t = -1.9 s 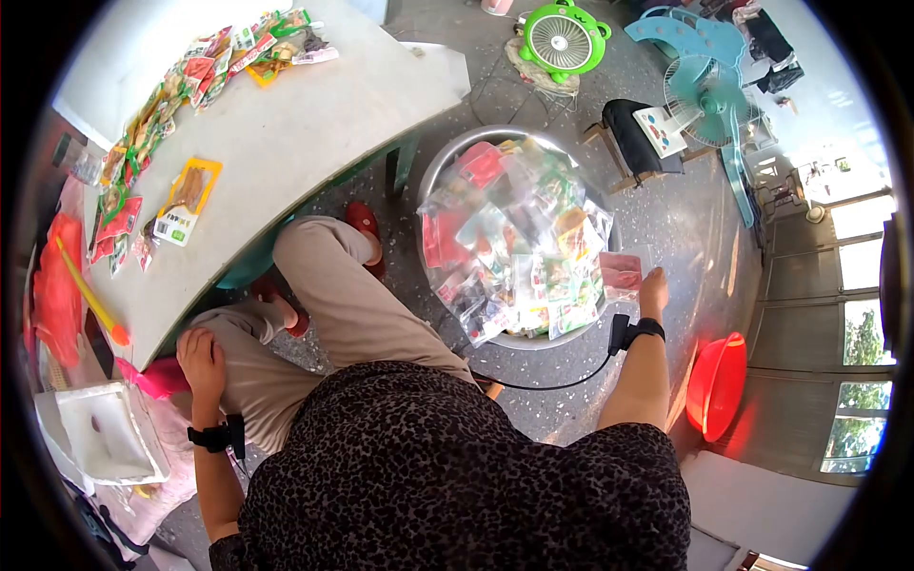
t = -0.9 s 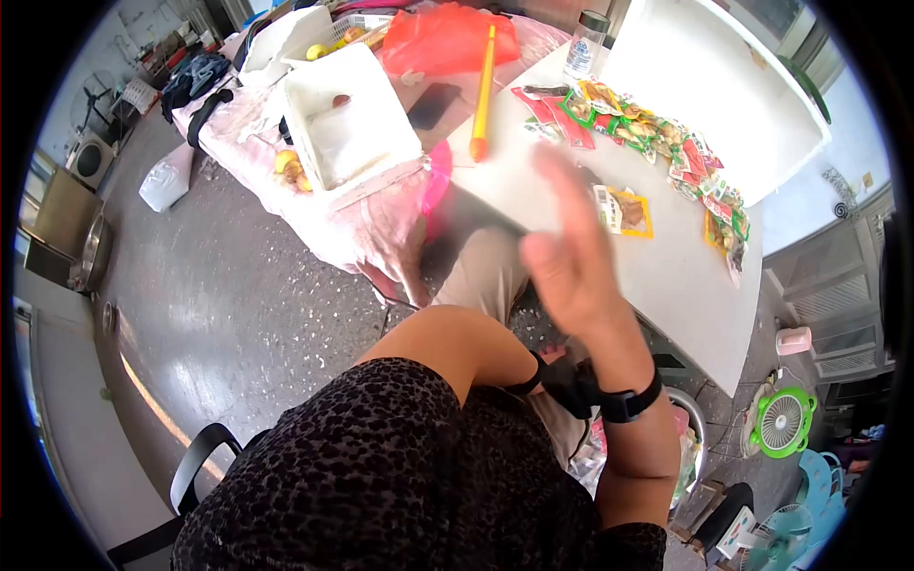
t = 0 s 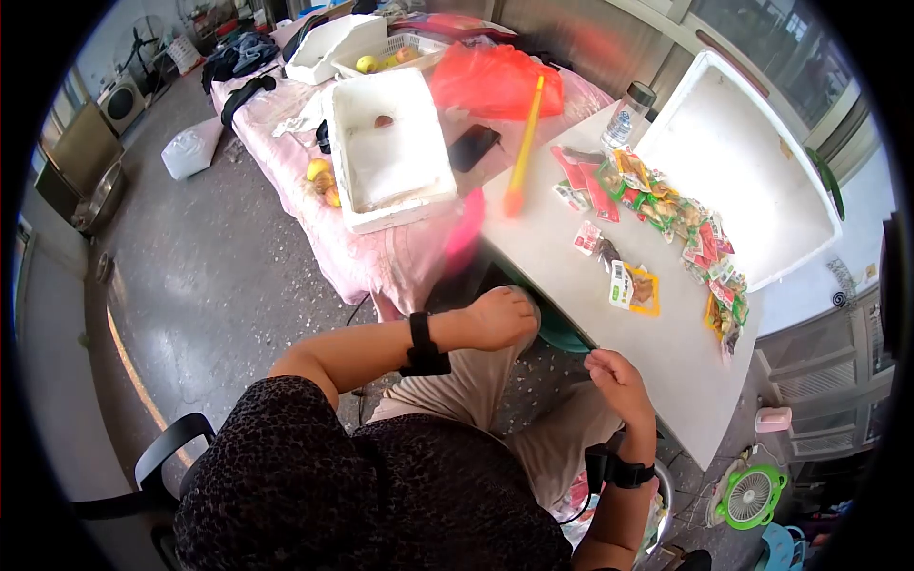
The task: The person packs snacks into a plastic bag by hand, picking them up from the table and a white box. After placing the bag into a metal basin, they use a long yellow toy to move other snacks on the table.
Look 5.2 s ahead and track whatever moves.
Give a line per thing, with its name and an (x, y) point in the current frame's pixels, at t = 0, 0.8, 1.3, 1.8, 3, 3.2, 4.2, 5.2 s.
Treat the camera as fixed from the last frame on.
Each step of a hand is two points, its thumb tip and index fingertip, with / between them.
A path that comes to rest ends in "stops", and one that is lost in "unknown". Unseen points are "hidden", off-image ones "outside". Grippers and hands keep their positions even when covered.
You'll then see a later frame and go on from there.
clear zip bag: (397, 174) (423, 166) (445, 163) (546, 208) (611, 257) (619, 264) (634, 279) (633, 279)
yellow snack packet: (636, 288) (636, 288) (636, 288) (636, 288) (647, 292) (666, 311) (635, 347) (636, 344)
left hand: (519, 333)/(526, 327) (404, 164)/(398, 166) (438, 176)/(427, 179) (534, 247)/(521, 245) (583, 297)/(583, 287) (586, 303)/(586, 292) (602, 311)/(600, 303) (605, 312)/(605, 306)
right hand: (593, 371)/(593, 356) (621, 364)/(617, 354) (597, 359)/(596, 349) (596, 323)/(593, 315) (625, 292)/(637, 281) (670, 323)/(677, 313) (647, 388)/(651, 370) (649, 365)/(654, 353)

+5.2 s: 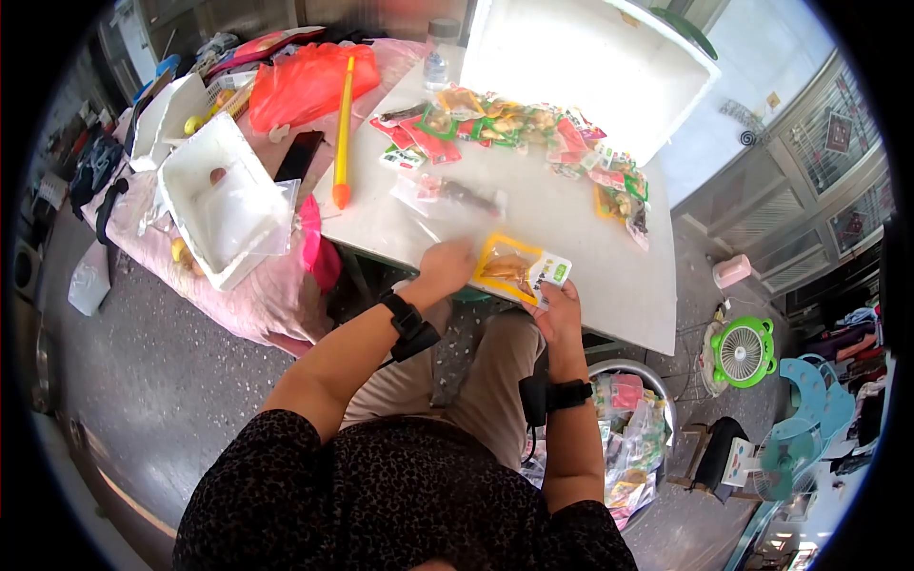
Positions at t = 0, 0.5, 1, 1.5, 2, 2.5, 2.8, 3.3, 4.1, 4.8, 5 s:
clear zip bag: (446, 216) (447, 221) (417, 235) (427, 243) (446, 228) (439, 219) (435, 217) (439, 224) (433, 237) stops
yellow snack packet: (520, 270) (509, 258) (482, 250) (434, 247) (439, 227) (437, 218) (434, 216) (435, 222) (430, 231) stops
yellow snack packet: (608, 204) (608, 204) (608, 204) (608, 204) (608, 204) (608, 196) (609, 193) (554, 251) (487, 346) (524, 281) (515, 276)
left hand: (469, 254)/(469, 248) (475, 262)/(474, 256) (457, 253)/(457, 252) (454, 267)/(457, 261) (459, 266)/(461, 260) (459, 264)/(459, 257) (459, 262)/(458, 258) (469, 264)/(467, 251) (469, 351)/(482, 335) (461, 269)/(455, 270) (464, 265)/(460, 268)
right hand: (543, 284)/(544, 270) (522, 274)/(525, 260) (498, 268)/(494, 255) (465, 271)/(462, 271) (492, 252)/(489, 253) (595, 209)/(606, 199) (602, 209)/(603, 212) (584, 258)/(574, 257) (519, 329)/(509, 320) (551, 297)/(550, 283) (542, 291)/(541, 279)

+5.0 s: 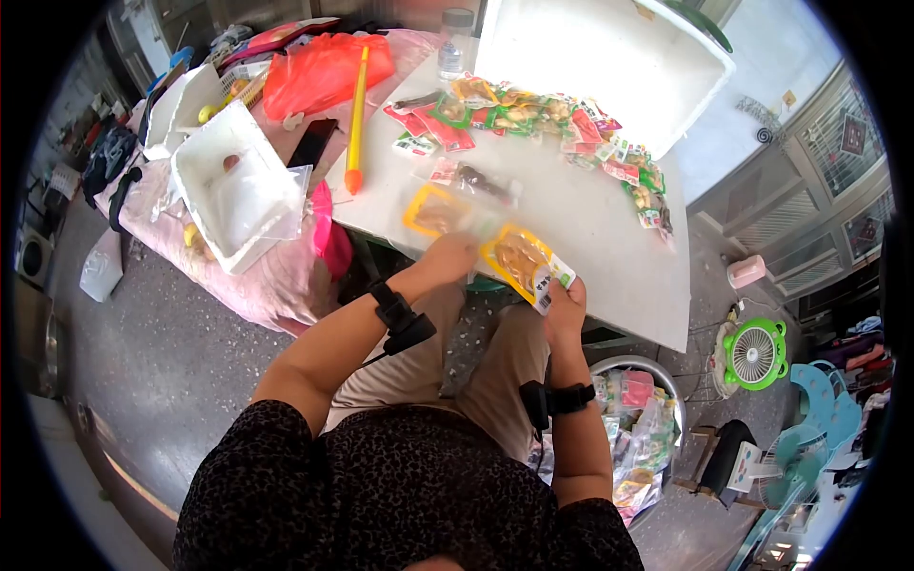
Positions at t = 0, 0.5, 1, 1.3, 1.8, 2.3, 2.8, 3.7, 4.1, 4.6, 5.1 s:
yellow snack packet: (443, 214) (445, 218) (450, 218) (448, 212) (454, 199) (460, 210) (460, 210) (460, 210) (457, 204) (459, 204) hidden
yellow snack packet: (527, 264) (503, 263) (436, 244) (429, 239) (434, 218) (440, 232) (440, 232) (440, 232) (436, 228) (434, 228) (423, 231)
yellow snack packet: (473, 93) (473, 93) (473, 93) (473, 93) (473, 93) (477, 90) (492, 96) (517, 343) (538, 284) (520, 261) (470, 235)
left hand: (475, 252)/(471, 255) (495, 255)/(487, 255) (480, 270)/(477, 268) (461, 294)/(468, 256) (476, 247)/(480, 213) (472, 125)/(481, 110) (483, 80)/(487, 73) (487, 314)/(505, 315) (477, 261)/(471, 248) (470, 255)/(465, 252) (476, 266)/(477, 258)
right hand: (553, 280)/(553, 268) (515, 265)/(513, 252) (480, 261)/(476, 262) (480, 258)/(474, 258) (549, 252)/(550, 245) (548, 252)/(549, 243) (549, 253)/(551, 244) (549, 334)/(532, 319) (565, 299)/(564, 288) (540, 268)/(535, 256) (495, 267)/(489, 269)

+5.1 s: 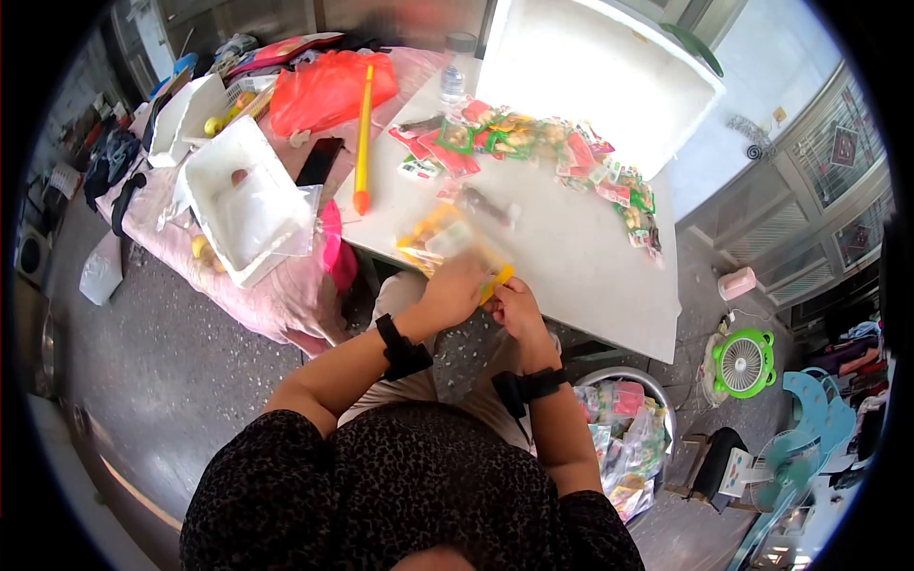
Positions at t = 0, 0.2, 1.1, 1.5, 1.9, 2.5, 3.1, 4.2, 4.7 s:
clear zip bag: (450, 246) (452, 248) (470, 260) (535, 323) (602, 388) (655, 429) (632, 430) stops
long yellow toy with orange ends: (364, 137) (364, 137) (364, 137) (364, 137) (364, 137) (364, 137) (364, 137) (416, 195) (567, 216)
left hand: (478, 287)/(479, 279) (477, 297)/(481, 285) (459, 264)/(464, 258) (499, 291)/(502, 289) (500, 334)/(507, 330) (424, 313)/(425, 310) (375, 262)/(374, 258) (444, 343)/(449, 319) (422, 308)/(424, 288)
right hand: (494, 287)/(489, 288) (488, 277)/(485, 277) (516, 265)/(515, 258) (564, 326)/(563, 314) (605, 389)/(605, 385) (644, 441)/(643, 441) (577, 349)/(578, 343) (451, 317)/(456, 299) (559, 315)/(577, 294)

